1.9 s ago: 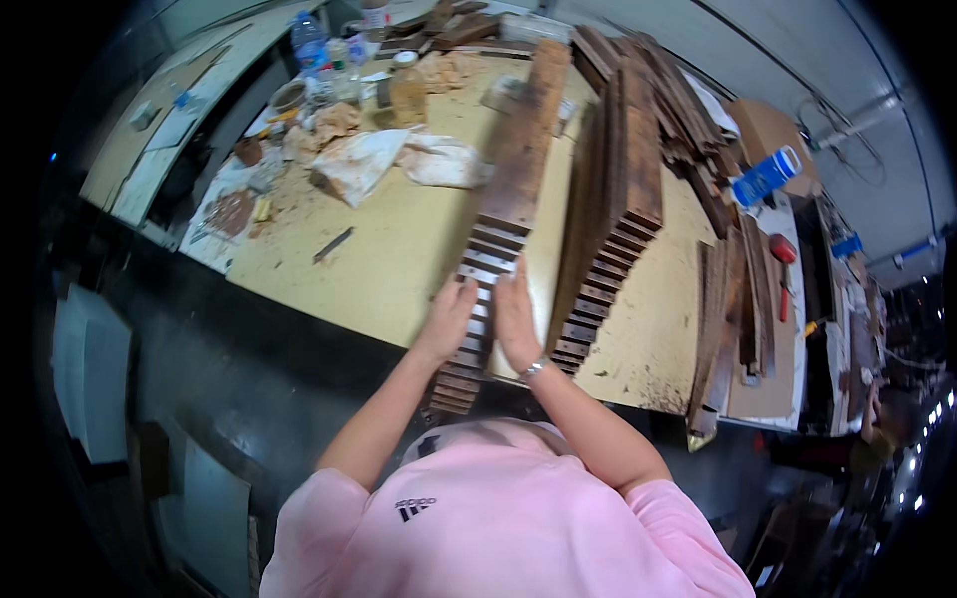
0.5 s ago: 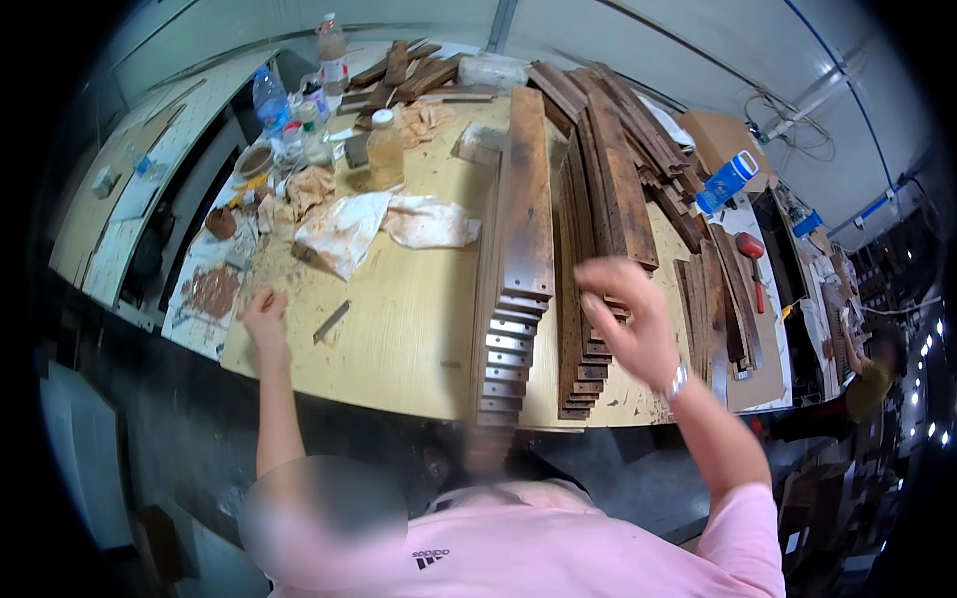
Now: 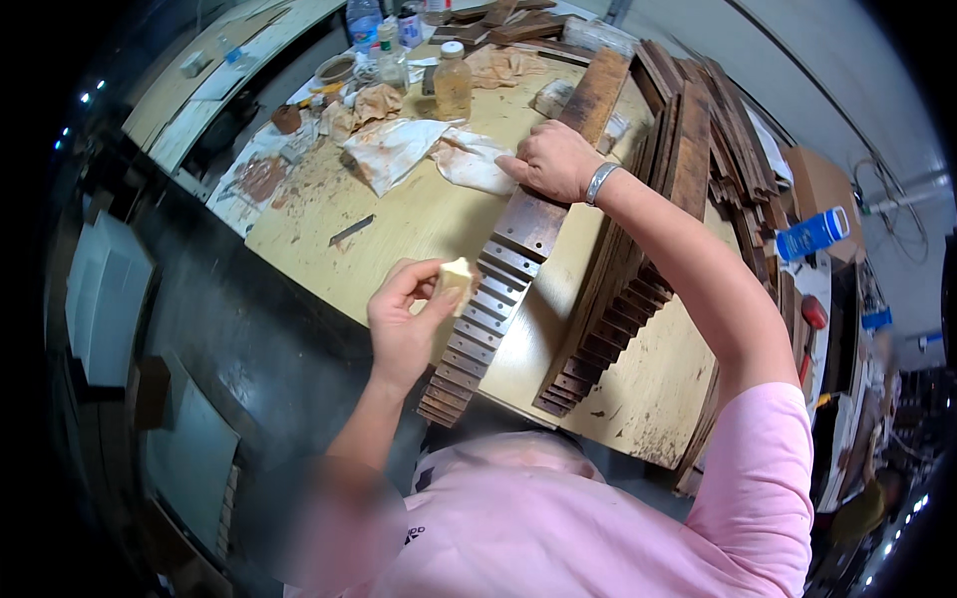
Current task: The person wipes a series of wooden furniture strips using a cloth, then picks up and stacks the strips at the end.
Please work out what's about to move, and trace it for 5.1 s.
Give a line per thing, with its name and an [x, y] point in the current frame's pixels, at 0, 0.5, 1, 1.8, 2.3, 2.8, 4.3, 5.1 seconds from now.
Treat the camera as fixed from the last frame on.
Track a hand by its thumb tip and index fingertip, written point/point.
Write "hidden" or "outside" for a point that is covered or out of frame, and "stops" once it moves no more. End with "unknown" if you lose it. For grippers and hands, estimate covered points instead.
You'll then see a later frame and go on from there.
small yellow and brown sanding pad: [455, 278] [622, 284] [539, 253] [519, 283] [576, 362] [514, 332] [501, 371] [510, 419]
left hand: [454, 294]/[451, 267] [541, 294]/[532, 284] [489, 269]/[480, 265] [473, 291]/[469, 292] [513, 343]/[506, 342] [471, 321]/[464, 323] [464, 360]/[458, 353] [486, 398]/[481, 390]

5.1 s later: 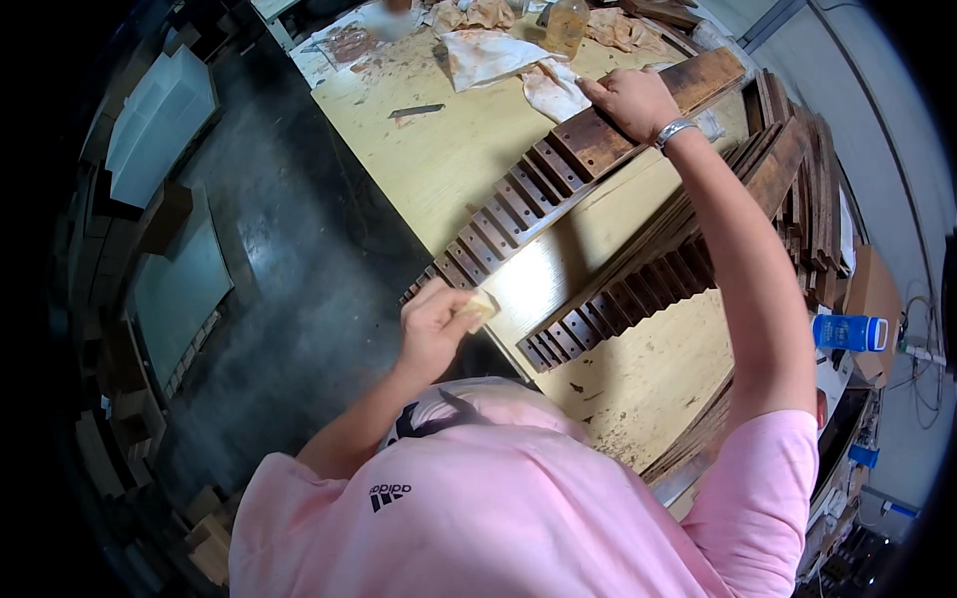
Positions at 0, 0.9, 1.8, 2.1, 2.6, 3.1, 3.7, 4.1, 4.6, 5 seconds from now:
small yellow and brown sanding pad: [480, 306] [456, 331] [407, 256] [427, 317] [407, 284] [414, 314] [431, 337] [419, 334] [387, 295] [398, 296]
left hand: [473, 312]/[471, 300] [443, 315]/[440, 316] [405, 262]/[406, 249] [424, 318]/[422, 307] [407, 297]/[404, 284] [422, 315]/[415, 308] [424, 329]/[418, 326] [421, 333]/[416, 327] [392, 302]/[388, 288] [396, 294]/[397, 279]
right hand: [583, 87]/[608, 105] [571, 83]/[609, 101] [588, 83]/[589, 81] [577, 84]/[611, 101] stops

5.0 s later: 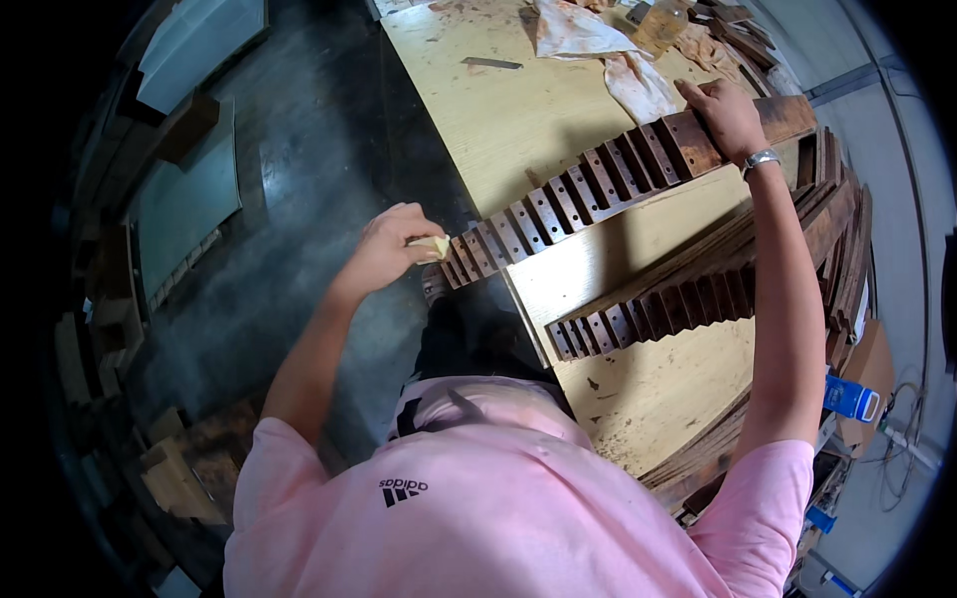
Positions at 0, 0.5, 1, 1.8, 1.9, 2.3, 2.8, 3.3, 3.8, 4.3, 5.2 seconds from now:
small yellow and brown sanding pad: [431, 248] [469, 236] [756, 291] [763, 287] [747, 316] [714, 360] [728, 258] [708, 330] [710, 259] [689, 310] [704, 237]
left hand: [429, 245]/[434, 229] [467, 244]/[479, 224] [753, 289]/[761, 274] [750, 311]/[759, 296] [735, 330]/[746, 316] [716, 340]/[717, 331] [717, 285]/[721, 278] [704, 328]/[708, 320] [709, 269]/[707, 261] [693, 300]/[690, 294] [700, 247]/[706, 233]
right hand: [681, 84]/[700, 111] [737, 82]/[734, 90] [769, 206]/[765, 209] [769, 198]/[764, 203] [767, 192]/[765, 205] [770, 192]/[767, 207] [762, 193]/[764, 212] stops

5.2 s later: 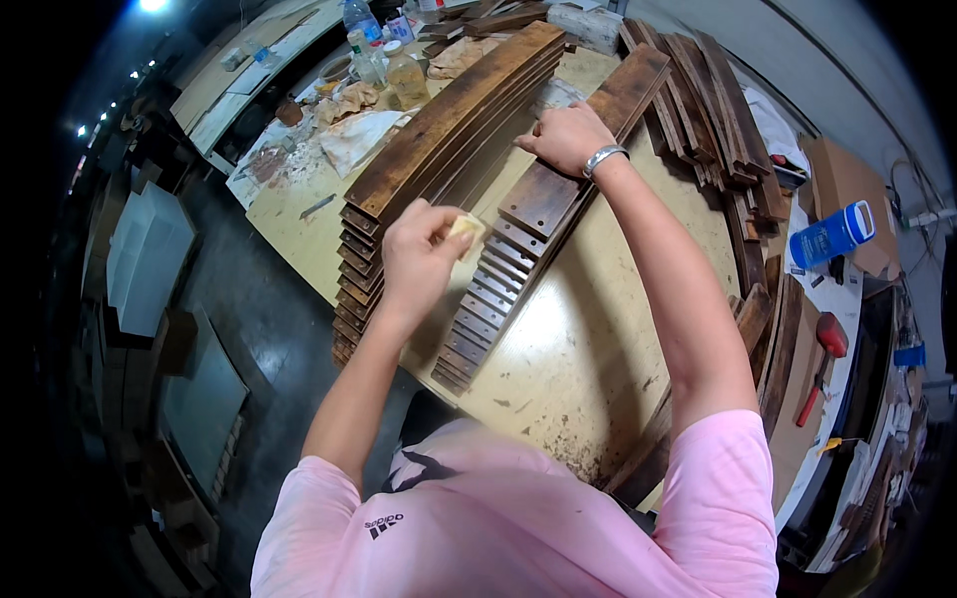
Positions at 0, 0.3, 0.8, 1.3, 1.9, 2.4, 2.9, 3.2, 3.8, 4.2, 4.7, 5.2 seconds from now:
small yellow and brown sanding pad: [467, 232] [496, 294] [506, 322] [470, 284] [485, 313] [496, 327] [498, 355] [483, 327] [474, 328] [513, 376] [457, 313] [498, 381]
left hand: [469, 242]/[468, 227] [498, 302]/[490, 292] [497, 317]/[491, 311] [477, 299]/[475, 296] [489, 328]/[484, 323] [494, 323]/[490, 313] [481, 349]/[476, 342] [479, 333]/[472, 325] [474, 338]/[462, 320] [503, 374]/[492, 368] [467, 327]/[461, 326] [480, 381]/[476, 373]
right hand: [520, 142]/[548, 149] [518, 140]/[547, 148] [518, 140]/[547, 142] [520, 143]/[550, 147] [520, 140]/[549, 144] [519, 139]/[548, 140] [517, 137]/[546, 137] [521, 139]/[551, 141] [500, 155]/[544, 155] [518, 157]/[554, 158] [513, 149]/[547, 150] [508, 148]/[546, 144]

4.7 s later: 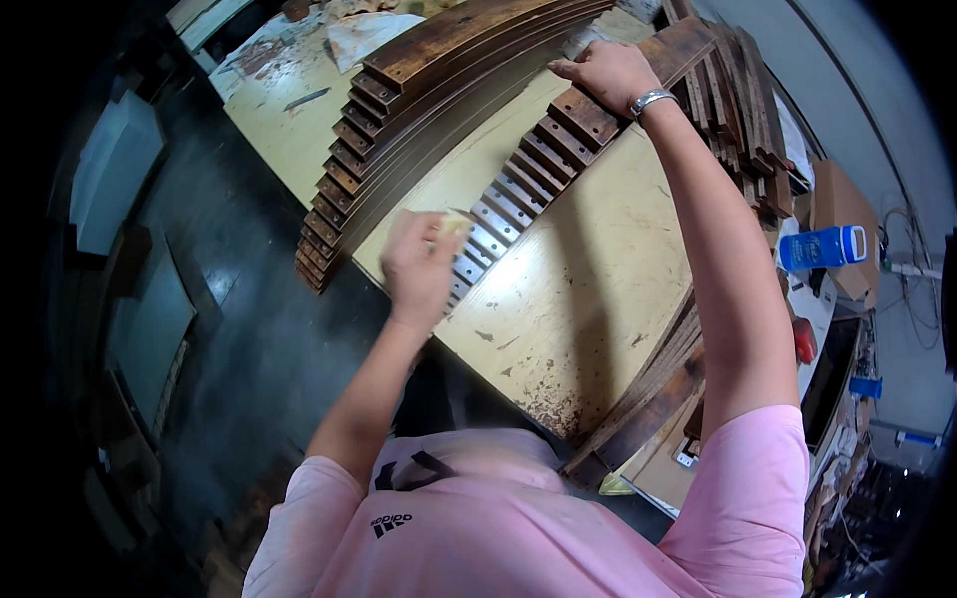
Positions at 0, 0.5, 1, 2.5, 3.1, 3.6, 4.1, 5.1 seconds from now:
small yellow and brown sanding pad: [453, 229] [485, 316] [438, 300] [430, 299] [463, 342] [260, 130] [252, 105] [252, 105]
stained white cloth: [366, 36] [366, 36] [366, 36] [366, 36] [366, 36] [366, 36] [396, 31] [259, 158]
left hand: [465, 244]/[458, 242] [466, 310]/[464, 300] [435, 301]/[429, 292] [443, 307]/[434, 296] [466, 347]/[458, 328] [263, 136]/[255, 129] [428, 44]/[407, 19] [286, 200]/[292, 200]
right hand: [555, 67]/[584, 80] [549, 65]/[584, 74] [552, 67]/[570, 69] [565, 66]/[566, 66] [551, 69]/[586, 82] [582, 94]/[612, 109] [583, 107]/[606, 115] [415, 38]/[462, 53]

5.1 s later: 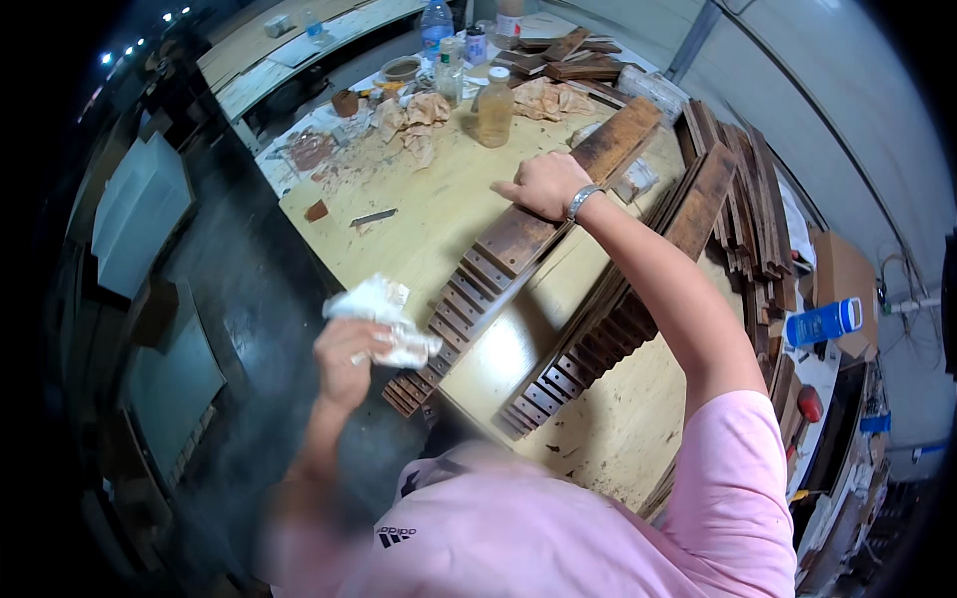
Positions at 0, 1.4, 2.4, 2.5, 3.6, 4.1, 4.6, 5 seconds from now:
small yellow and brown sanding pad: [316, 211] [316, 211] [316, 211] [316, 211] [314, 214] [320, 226] [411, 252] [474, 264]
stained white cloth: [381, 321] [408, 359] [458, 313] [457, 334] [412, 259] stops
left hand: [388, 345]/[396, 346] [413, 364]/[398, 354] [456, 349]/[472, 340] [458, 362]/[473, 355] [321, 224]/[320, 211] [316, 229]/[311, 228] [396, 262]/[391, 253] [472, 284]/[461, 276]
right hand: [494, 189]/[530, 201] [469, 270]/[485, 252] [488, 192]/[514, 200] [489, 190]/[512, 197] [501, 206]/[531, 218] [498, 205]/[531, 217] [500, 186]/[535, 201] [500, 187]/[531, 201]

